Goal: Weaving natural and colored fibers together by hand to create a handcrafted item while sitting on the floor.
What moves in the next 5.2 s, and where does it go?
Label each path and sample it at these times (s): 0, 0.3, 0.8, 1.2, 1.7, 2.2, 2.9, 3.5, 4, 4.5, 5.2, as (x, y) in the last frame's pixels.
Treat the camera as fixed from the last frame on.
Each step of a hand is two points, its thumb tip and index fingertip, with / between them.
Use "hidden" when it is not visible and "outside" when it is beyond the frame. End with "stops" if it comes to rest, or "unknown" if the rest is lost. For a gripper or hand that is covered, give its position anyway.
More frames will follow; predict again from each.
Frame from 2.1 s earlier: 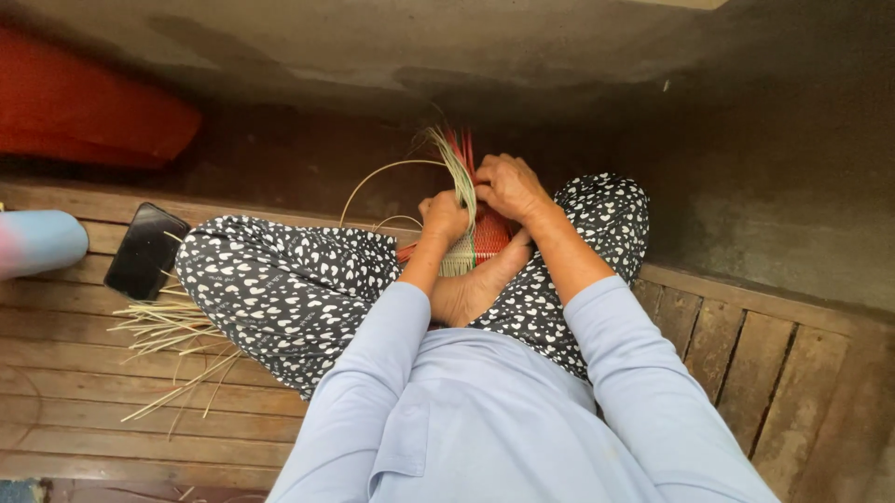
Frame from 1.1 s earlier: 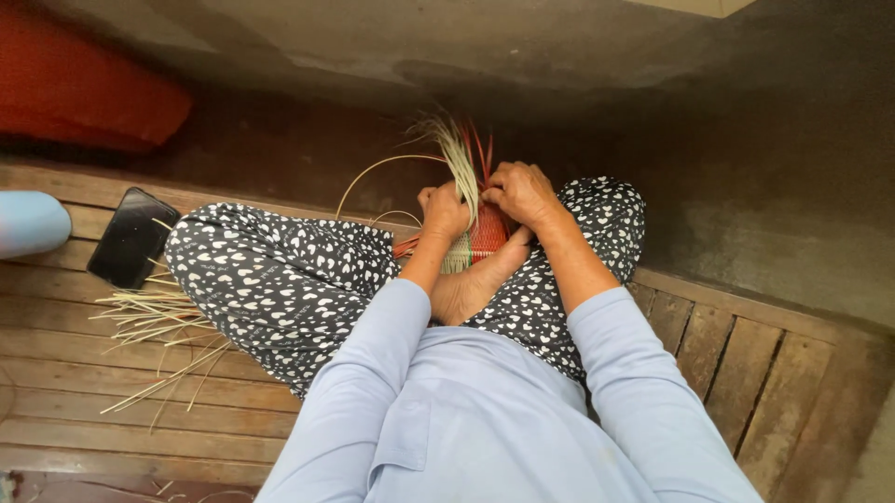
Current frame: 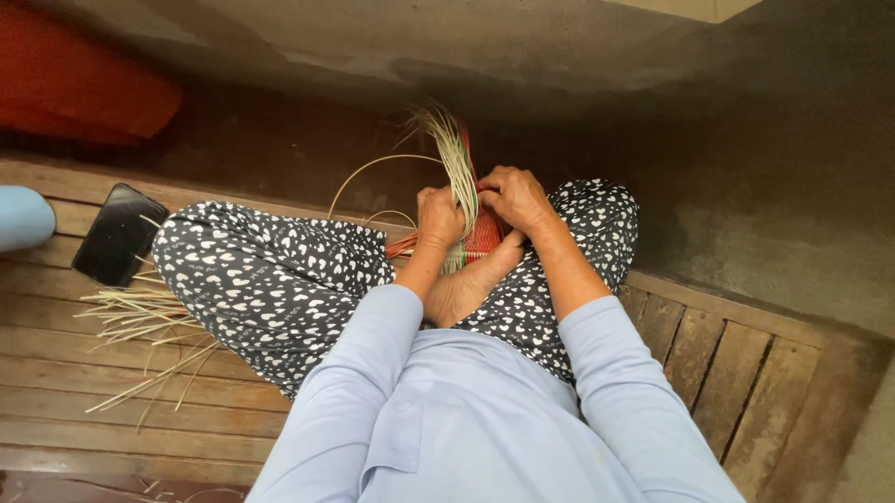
red and natural fiber weaving with loose strands: (468, 226) (465, 226) (468, 222) (467, 222) (449, 224) (454, 226) (460, 228) (461, 234) stops
left hand: (469, 199)/(459, 209) (476, 198)/(466, 201) (470, 193)/(459, 202) (465, 190)/(464, 197) (438, 153)/(451, 162) (467, 149)/(462, 154) (495, 121)/(487, 85) (433, 41)/(407, 34) (254, 21)/(198, 44) (432, 219)/(418, 209) (442, 181)/(443, 167)
right hand: (479, 192)/(476, 188) (481, 208)/(479, 204) (486, 186)/(475, 175) (479, 183)/(475, 177) (421, 203)/(463, 152) (457, 222)/(453, 210) (503, 228)/(487, 225) (591, 338)/(550, 328) (615, 474)/(598, 478) (523, 196)/(520, 180) (478, 194)/(473, 185)

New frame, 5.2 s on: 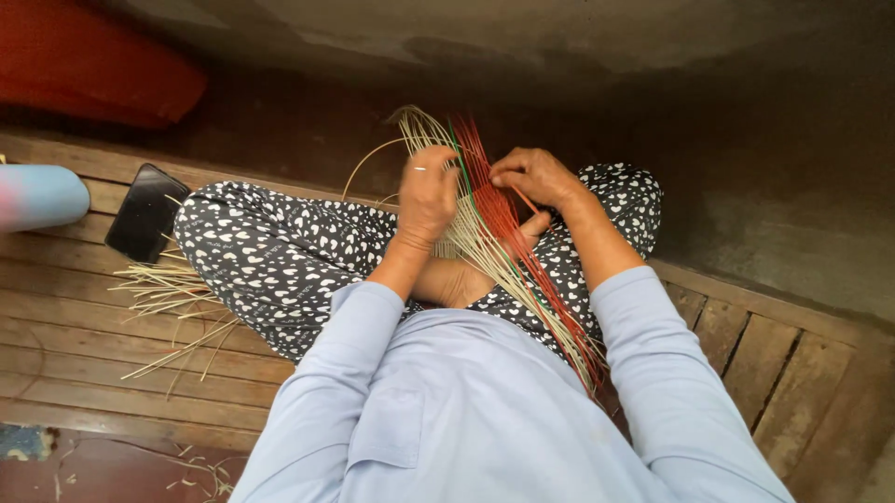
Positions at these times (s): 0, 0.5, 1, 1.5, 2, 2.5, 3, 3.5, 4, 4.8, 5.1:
left hand: (454, 167)/(455, 152) (519, 242)/(522, 228) (508, 158)/(498, 156) (518, 142)/(480, 159) (496, 164)/(486, 169) (545, 148)/(516, 161) (501, 149)/(480, 154) (539, 133)/(536, 140) (521, 146)/(484, 163) (571, 122)/(583, 118) (519, 147)/(483, 162)
right hand: (493, 181)/(487, 171) (527, 167)/(527, 162) (506, 165)/(503, 167) (499, 171)/(495, 171) (496, 175)/(491, 169) (505, 161)/(503, 163) (500, 178)/(492, 173) (495, 164)/(495, 158) (501, 163)/(497, 170) (493, 153)/(498, 154) (497, 163)/(495, 170)

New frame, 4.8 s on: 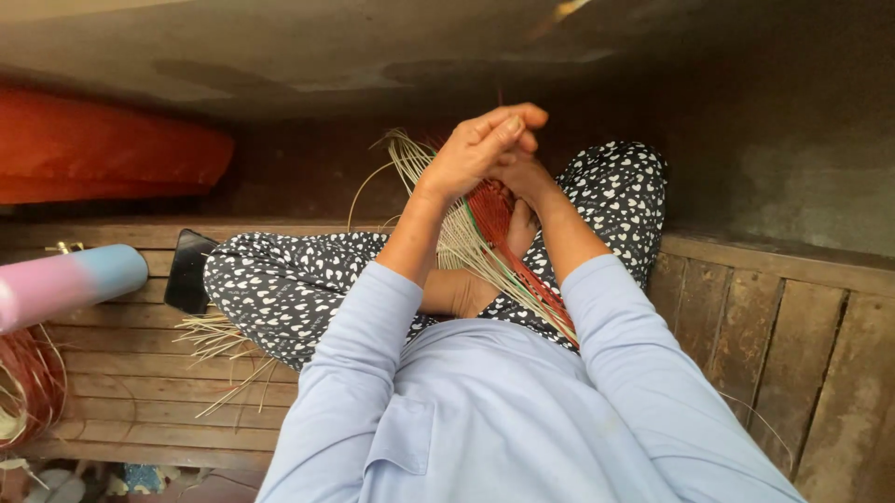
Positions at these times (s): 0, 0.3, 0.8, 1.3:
left hand: (522, 122)/(539, 114) (500, 151)/(473, 171) (492, 160)/(487, 170) (501, 148)/(477, 168)
right hand: (477, 162)/(485, 161) (485, 170)/(486, 176) (487, 183)/(481, 175) (491, 157)/(490, 170)

